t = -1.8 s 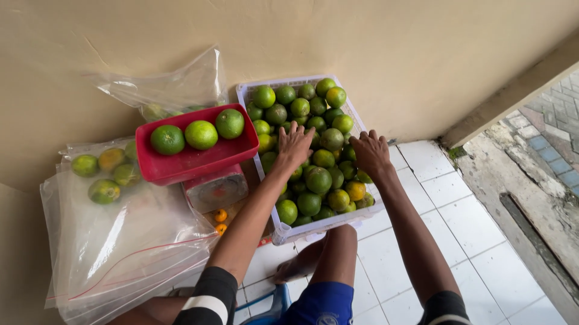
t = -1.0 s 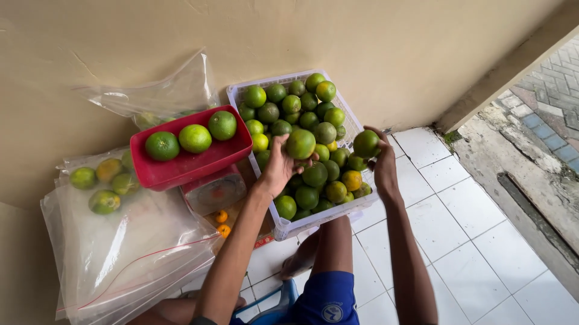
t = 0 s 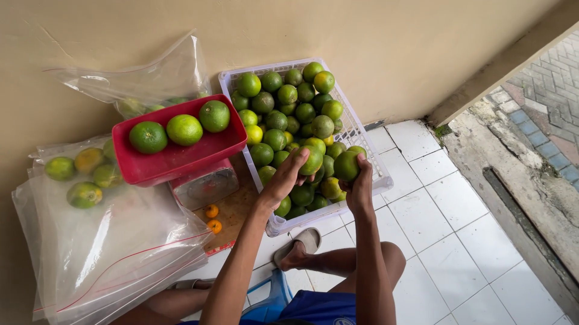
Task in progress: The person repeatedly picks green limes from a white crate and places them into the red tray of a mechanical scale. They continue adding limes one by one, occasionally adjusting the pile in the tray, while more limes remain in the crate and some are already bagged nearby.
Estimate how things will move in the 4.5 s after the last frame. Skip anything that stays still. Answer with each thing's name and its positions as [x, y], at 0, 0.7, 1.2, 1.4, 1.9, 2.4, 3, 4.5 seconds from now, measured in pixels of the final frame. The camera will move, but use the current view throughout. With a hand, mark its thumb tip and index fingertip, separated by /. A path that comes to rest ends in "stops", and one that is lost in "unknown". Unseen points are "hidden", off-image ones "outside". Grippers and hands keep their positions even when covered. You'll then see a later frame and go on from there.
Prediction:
yellow-green lime: [309, 160] [301, 154] [301, 155] [302, 156] [300, 152] [297, 145] [294, 157] [290, 152]
green lime: [347, 165] [355, 161] [351, 161] [351, 160] [346, 159] [338, 153] [347, 160] [343, 164]
left hand: [305, 149]/[317, 159] [299, 145]/[309, 153] [293, 148]/[306, 160] [294, 147]/[307, 162] [286, 144]/[310, 166] [295, 147]/[292, 136] [278, 147]/[297, 149] [276, 145]/[299, 166]
right hand: [360, 152]/[342, 161] [358, 150]/[352, 151] [362, 155]/[350, 153] [363, 154]/[351, 151] [363, 150]/[344, 156] [325, 162]/[349, 142] [346, 158]/[355, 146] [366, 158]/[343, 152]

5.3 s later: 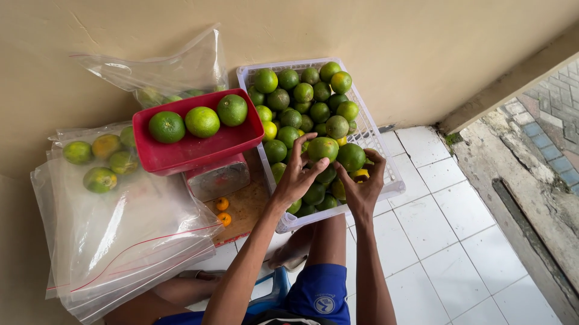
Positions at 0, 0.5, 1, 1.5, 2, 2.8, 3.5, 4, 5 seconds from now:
yellow-green lime: [323, 151] [322, 155] [320, 160] [324, 159] [324, 169] [315, 159] [303, 151] [306, 154] hidden
green lime: [351, 157] [359, 158] [365, 167] [361, 155] [365, 163] [359, 164] [359, 164] [356, 164] [336, 164]
left hand: [327, 159]/[316, 134] [334, 169]/[316, 139] [304, 150]/[329, 163] [325, 161]/[324, 146] [334, 181]/[317, 148] [308, 150]/[316, 144] [294, 146]/[302, 139] [314, 163]/[310, 138] [324, 181]/[328, 148]
right hand: [334, 163]/[366, 152] [349, 161]/[377, 154] [392, 167]/[363, 155] [353, 160]/[379, 147] [379, 165]/[375, 157] [375, 161]/[365, 151] [375, 160]/[350, 164] [372, 156]/[354, 164] [334, 167]/[347, 157]

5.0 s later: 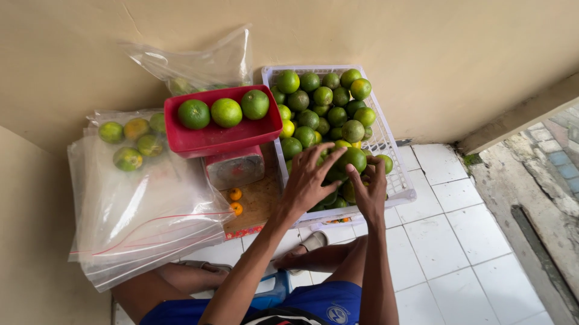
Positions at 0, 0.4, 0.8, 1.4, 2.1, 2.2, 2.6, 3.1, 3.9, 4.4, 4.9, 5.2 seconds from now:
green lime: [351, 162] [343, 167] [335, 164] [270, 129] [219, 137] [213, 138] [191, 142] [207, 138] [204, 134] stops
left hand: [338, 178]/[345, 145] [341, 179]/[347, 151] [337, 175]/[341, 147] [288, 148]/[273, 104] [221, 140]/[198, 123] [214, 139]/[196, 123] [198, 135]/[185, 122] [220, 131]/[202, 109] [231, 122]/[218, 104] [302, 102]/[307, 91] [293, 100]/[297, 97] [303, 96]/[301, 95]
right hand: [349, 164]/[362, 157] [346, 165]/[348, 158] [368, 161]/[353, 155] [369, 160]/[356, 156] [354, 163]/[358, 159] [352, 163]/[356, 160] [352, 167]/[355, 164] [358, 165]/[357, 163] [355, 165]/[354, 163] [345, 122]/[353, 116] [325, 108]/[329, 85] [322, 107]/[324, 85]

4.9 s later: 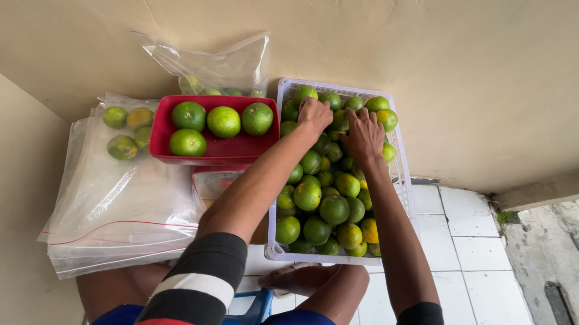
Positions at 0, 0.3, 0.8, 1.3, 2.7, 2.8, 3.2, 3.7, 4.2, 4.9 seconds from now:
large dark green lime: hidden hidden hidden [363, 168] [332, 184] [328, 177] [323, 182] [332, 192] [330, 191] [326, 180]
small olive-green lime: hidden hidden hidden [381, 191] [364, 204] [365, 204] [368, 222] [365, 208] [369, 214] [367, 220]
left hand: [311, 120]/[316, 116] [322, 118]/[320, 116] [318, 115]/[316, 119] [368, 184]/[357, 152] [321, 183]/[332, 161] [317, 179]/[326, 157] [306, 168]/[328, 161] [339, 216]/[331, 172] [338, 216]/[324, 164] [313, 183]/[322, 159]
right hand: [340, 136]/[349, 112] [339, 133]/[345, 111] [342, 137]/[357, 118] [395, 189]/[390, 171] [352, 205]/[384, 200] [348, 207]/[384, 201] [388, 228]/[394, 197] [357, 210]/[394, 207] [370, 227]/[389, 204] [380, 219]/[384, 205]

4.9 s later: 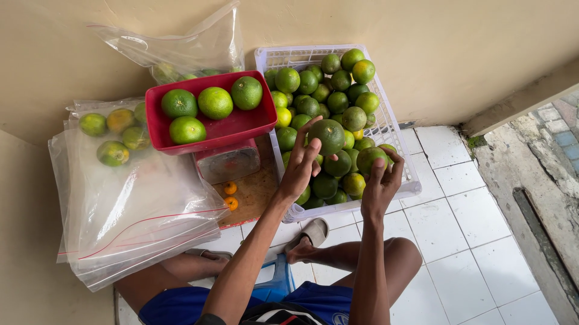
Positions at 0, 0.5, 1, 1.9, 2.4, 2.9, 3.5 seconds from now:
large dark green lime: [326, 136] [331, 147] [314, 141] [330, 139] [323, 145] [311, 132] [331, 145]
small olive-green lime: [372, 162] [370, 154] [372, 155] [370, 151] [373, 164] [364, 152] [372, 165]
left hand: [317, 140]/[318, 117] [344, 165]/[319, 128] [287, 134]/[326, 176] [340, 157]/[322, 119] [336, 153]/[322, 130] [301, 131]/[311, 124] [341, 165]/[320, 127]
right hand: [383, 157]/[382, 146] [362, 159]/[386, 149] [370, 158]/[384, 143] [354, 157]/[386, 150] [397, 162]/[376, 147] [360, 158]/[378, 143] [400, 163]/[392, 144]

